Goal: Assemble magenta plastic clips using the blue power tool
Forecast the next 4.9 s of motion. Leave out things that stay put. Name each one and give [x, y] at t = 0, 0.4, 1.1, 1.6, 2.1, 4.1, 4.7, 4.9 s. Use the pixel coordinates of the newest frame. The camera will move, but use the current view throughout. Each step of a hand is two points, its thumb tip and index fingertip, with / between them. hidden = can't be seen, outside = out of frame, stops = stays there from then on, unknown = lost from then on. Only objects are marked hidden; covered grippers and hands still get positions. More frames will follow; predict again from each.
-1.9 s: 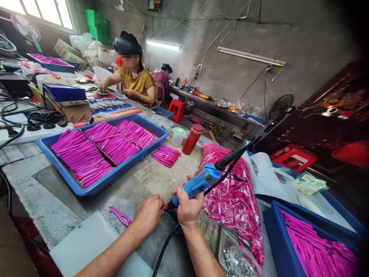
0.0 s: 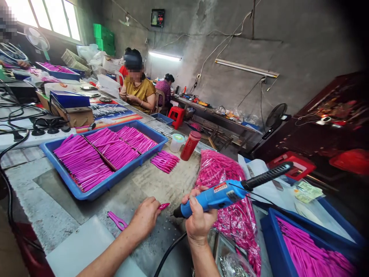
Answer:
blue electric screwdriver: [216, 198] [219, 199] [204, 188] [192, 180] [187, 173] hidden [246, 232] [247, 233]
magenta plastic clip: [160, 208] [164, 211] [165, 209] [163, 209] [165, 209] [125, 218] stops
magenta plastic clip: hidden hidden hidden hidden hidden [164, 170] [169, 190] [162, 221]
left hand: [159, 210]/[160, 216] [161, 212]/[161, 217] [161, 211]/[161, 217] [162, 212]/[162, 218] [161, 212]/[163, 217] [163, 165]/[164, 166] [165, 189]/[166, 192] [158, 216]/[158, 223]
right hand: [193, 196]/[202, 191] [198, 197]/[205, 193] [186, 188]/[195, 184] [177, 182]/[184, 180] [171, 181]/[178, 179] unknown

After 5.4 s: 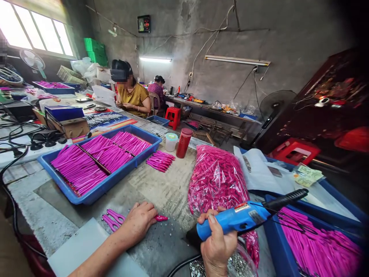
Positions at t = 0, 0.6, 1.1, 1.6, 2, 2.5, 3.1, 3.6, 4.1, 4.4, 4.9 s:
blue electric screwdriver: [235, 219] [234, 219] [231, 217] [200, 197] [193, 195] [190, 196] [181, 192] [215, 208] [219, 211] stops
magenta plastic clip: [157, 218] [159, 222] [160, 223] [161, 223] [162, 224] [163, 223] [164, 224] [165, 225] [166, 226] [166, 226] [164, 222]
left hand: [157, 218]/[154, 223] [159, 222]/[156, 227] [160, 223]/[157, 229] [158, 222]/[158, 229] [157, 222]/[159, 229] [158, 222]/[159, 229] [156, 224]/[161, 228] [161, 223]/[160, 230] [160, 224]/[161, 231] [161, 224]/[161, 232] [163, 221]/[160, 229]
right hand: [212, 213]/[220, 211] [211, 213]/[220, 211] [208, 211]/[217, 209] [178, 201]/[189, 194] [173, 198]/[181, 192] [169, 200]/[179, 192] [162, 200]/[172, 191] [191, 208]/[200, 201] [196, 211]/[205, 203] [195, 209]/[204, 202] [199, 209]/[207, 203]

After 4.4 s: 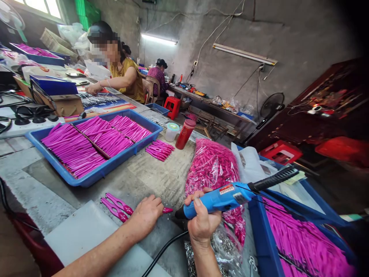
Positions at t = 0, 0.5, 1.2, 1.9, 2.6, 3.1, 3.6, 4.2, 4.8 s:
blue electric screwdriver: [220, 199] [221, 200] [217, 197] [221, 200] [223, 201] [222, 200] [203, 186] [199, 184] [181, 174]
magenta plastic clip: [163, 211] [166, 207] [165, 209] [170, 202] [180, 205] [176, 211] [169, 208] [164, 207] [163, 202]
left hand: [159, 209]/[158, 216] [161, 207]/[157, 214] [157, 209]/[158, 216] [159, 201]/[156, 208] [161, 200]/[159, 208] [160, 207]/[157, 211] [157, 209]/[156, 216] [157, 210]/[156, 216] [155, 211]/[158, 217]
right hand: [197, 198]/[205, 192] [202, 198]/[208, 193] [198, 195]/[206, 189] [202, 197]/[209, 194] [206, 199]/[210, 194] [205, 198]/[210, 194] [186, 186]/[193, 181] [180, 186]/[189, 181] [165, 183]/[171, 180]

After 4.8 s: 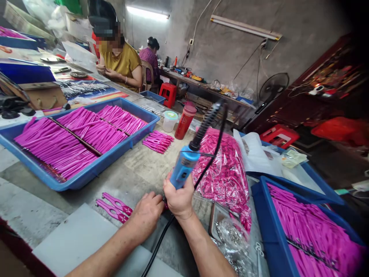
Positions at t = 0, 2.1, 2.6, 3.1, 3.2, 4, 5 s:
blue electric screwdriver: [183, 168] hidden hidden hidden [241, 211] stops
magenta plastic clip: [165, 204] [121, 203] stops
magenta plastic clip: hidden [155, 151] [155, 151] [162, 175] [159, 189] [160, 200] [168, 211]
left hand: [157, 207]/[161, 212] [150, 148]/[154, 149] [153, 148]/[153, 150] [159, 174]/[158, 177] [156, 185]/[156, 190] [156, 197]/[156, 203] [161, 209]/[162, 214]

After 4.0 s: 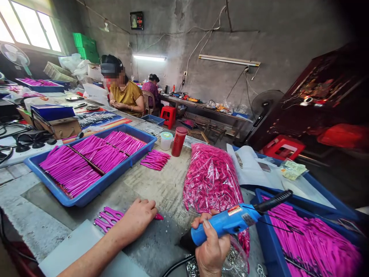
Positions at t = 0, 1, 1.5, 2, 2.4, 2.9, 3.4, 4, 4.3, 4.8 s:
blue electric screwdriver: [227, 223] [226, 223] [225, 222] [225, 223] [225, 222] [226, 222] [222, 217] [195, 202] stops
magenta plastic clip: [156, 215] [164, 228] [163, 226] [161, 224] [161, 227] [159, 227] [159, 227] stops
left hand: [152, 213]/[152, 220] [156, 226]/[158, 232] [157, 225]/[158, 231] [156, 224]/[156, 230] [157, 227]/[156, 233] [154, 228]/[154, 234] [155, 228]/[155, 235] stops
right hand: [207, 218]/[213, 214] [207, 218]/[213, 214] [208, 218]/[214, 214] [208, 218]/[214, 214] [207, 217]/[214, 213] [207, 218]/[214, 213] [200, 215]/[207, 209] [175, 204]/[184, 196] stops

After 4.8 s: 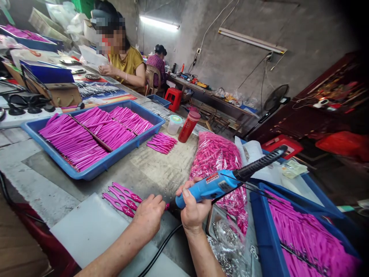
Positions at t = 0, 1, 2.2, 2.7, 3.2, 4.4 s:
blue electric screwdriver: [209, 188] [233, 204] [232, 200] [239, 209] [242, 209] [241, 202]
left hand: [159, 209]/[161, 213] [161, 210]/[163, 216] [166, 211]/[166, 217] [165, 209]/[163, 216] stops
right hand: [186, 188]/[195, 182] [204, 199]/[215, 192] [207, 198]/[214, 195] [214, 204]/[222, 197] [217, 204]/[225, 198] [213, 196]/[223, 191]

